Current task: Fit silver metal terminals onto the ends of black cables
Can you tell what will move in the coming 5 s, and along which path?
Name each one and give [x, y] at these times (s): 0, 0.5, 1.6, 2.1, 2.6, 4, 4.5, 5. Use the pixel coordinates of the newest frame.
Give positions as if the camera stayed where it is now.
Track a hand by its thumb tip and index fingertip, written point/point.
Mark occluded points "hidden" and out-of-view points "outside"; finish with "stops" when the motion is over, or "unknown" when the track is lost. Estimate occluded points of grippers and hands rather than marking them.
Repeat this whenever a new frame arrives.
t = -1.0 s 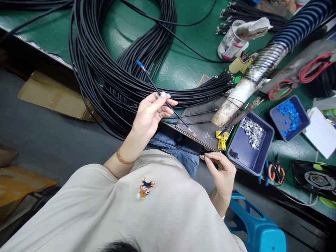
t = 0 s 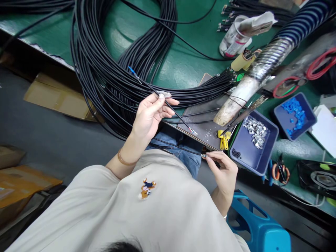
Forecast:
short black cable with blue connector: [164, 100] [163, 100] outside hidden hidden hidden hidden hidden
long black cable with silver terminal: [176, 147] [177, 147] [184, 149] [184, 149] [185, 148] [181, 154] [181, 149] [176, 150]
left hand: [166, 94]/[170, 97] [167, 94]/[170, 98] outside outside/[257, 8] outside unknown

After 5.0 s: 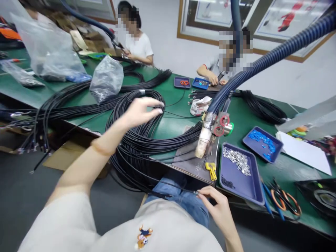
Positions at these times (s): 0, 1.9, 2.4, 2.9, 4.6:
right hand: [200, 194]/[197, 195] [195, 190]/[195, 194] [196, 195]/[198, 194] [194, 188]/[196, 190] [198, 186]/[198, 189]

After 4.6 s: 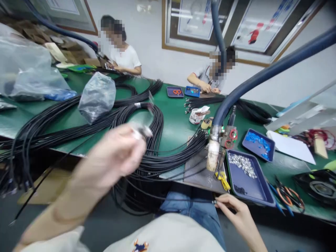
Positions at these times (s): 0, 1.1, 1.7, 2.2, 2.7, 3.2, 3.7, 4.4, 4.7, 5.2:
long black cable with silver terminal: [189, 200] [217, 204] [215, 206] [214, 208] [217, 204] [217, 201] [216, 195] hidden hidden hidden
long black cable with silver terminal: [149, 122] [208, 198] [209, 195] [211, 198] [211, 201] [210, 199] [210, 193] [211, 191] [211, 189] [211, 192]
left hand: [142, 135]/[155, 138] [215, 200]/[215, 196] [213, 196]/[210, 202] [219, 199]/[210, 207] [215, 203]/[212, 209] [214, 201]/[211, 209] [222, 200]/[222, 194] [221, 192]/[219, 194] [221, 191]/[219, 194] [222, 193]/[219, 197]
right hand: [217, 202]/[216, 204] [230, 204]/[229, 204] [228, 207]/[227, 206] [227, 208]/[226, 208] [228, 205]/[227, 204] [229, 202]/[230, 201] [229, 197]/[228, 196] [234, 191]/[235, 192] [227, 189]/[226, 188] [224, 187]/[223, 190]

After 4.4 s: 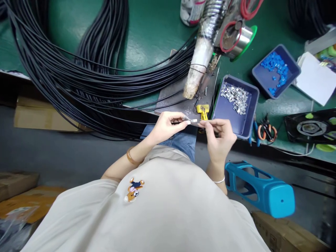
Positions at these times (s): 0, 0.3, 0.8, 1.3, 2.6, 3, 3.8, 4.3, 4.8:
long black cable with silver terminal: [180, 122] [181, 120] [180, 123] [179, 123] [181, 112] stops
left hand: [191, 124]/[189, 126] [192, 122]/[189, 125] [191, 125]/[188, 129] [192, 126]/[187, 130] [195, 112]/[190, 115] [196, 112]/[189, 114] [192, 117]/[190, 119] [192, 117]/[191, 119] [192, 114]/[189, 117]
right hand: [206, 123]/[208, 124] [199, 121]/[199, 120] [197, 119]/[195, 122] [194, 125]/[193, 125] [198, 116]/[196, 117] stops

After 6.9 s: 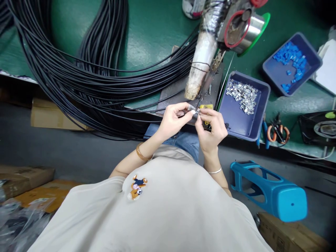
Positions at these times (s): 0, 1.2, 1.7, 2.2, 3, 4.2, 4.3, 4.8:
long black cable with silver terminal: hidden hidden hidden hidden [158, 138] [182, 129] stops
long black cable with silver terminal: [182, 113] [182, 113] [182, 112] [182, 117] [170, 105] hidden hidden hidden
left hand: [196, 112]/[195, 115] [196, 115]/[194, 115] [196, 115]/[194, 116] [197, 118]/[193, 120] [170, 105]/[171, 106] [191, 127]/[194, 126] [192, 126]/[194, 126] [191, 125]/[187, 133]
right hand: [199, 118]/[198, 118] [199, 118]/[197, 120] [198, 119]/[197, 121] [199, 121]/[198, 123] [246, 141]/[247, 144] [197, 124]/[196, 125] [198, 124]/[197, 125] [195, 124]/[194, 129]

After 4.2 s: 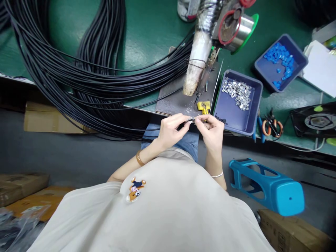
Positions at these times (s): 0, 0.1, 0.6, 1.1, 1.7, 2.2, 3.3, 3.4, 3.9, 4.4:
left hand: [190, 122]/[193, 122] [191, 122]/[193, 121] [190, 120]/[186, 129] [194, 127]/[189, 124] [193, 124]/[191, 124] [190, 117]/[185, 124] [196, 124]/[191, 129] [196, 124]/[191, 128] [196, 124]/[190, 126] [197, 127]/[190, 131]
right hand: [196, 120]/[195, 120] [196, 119]/[196, 121] [194, 120]/[193, 125] [200, 118]/[199, 119] [198, 123]/[197, 126] [196, 121]/[194, 119] [206, 119]/[206, 121] [204, 120]/[204, 123] [206, 118]/[205, 123] [202, 119]/[199, 123]

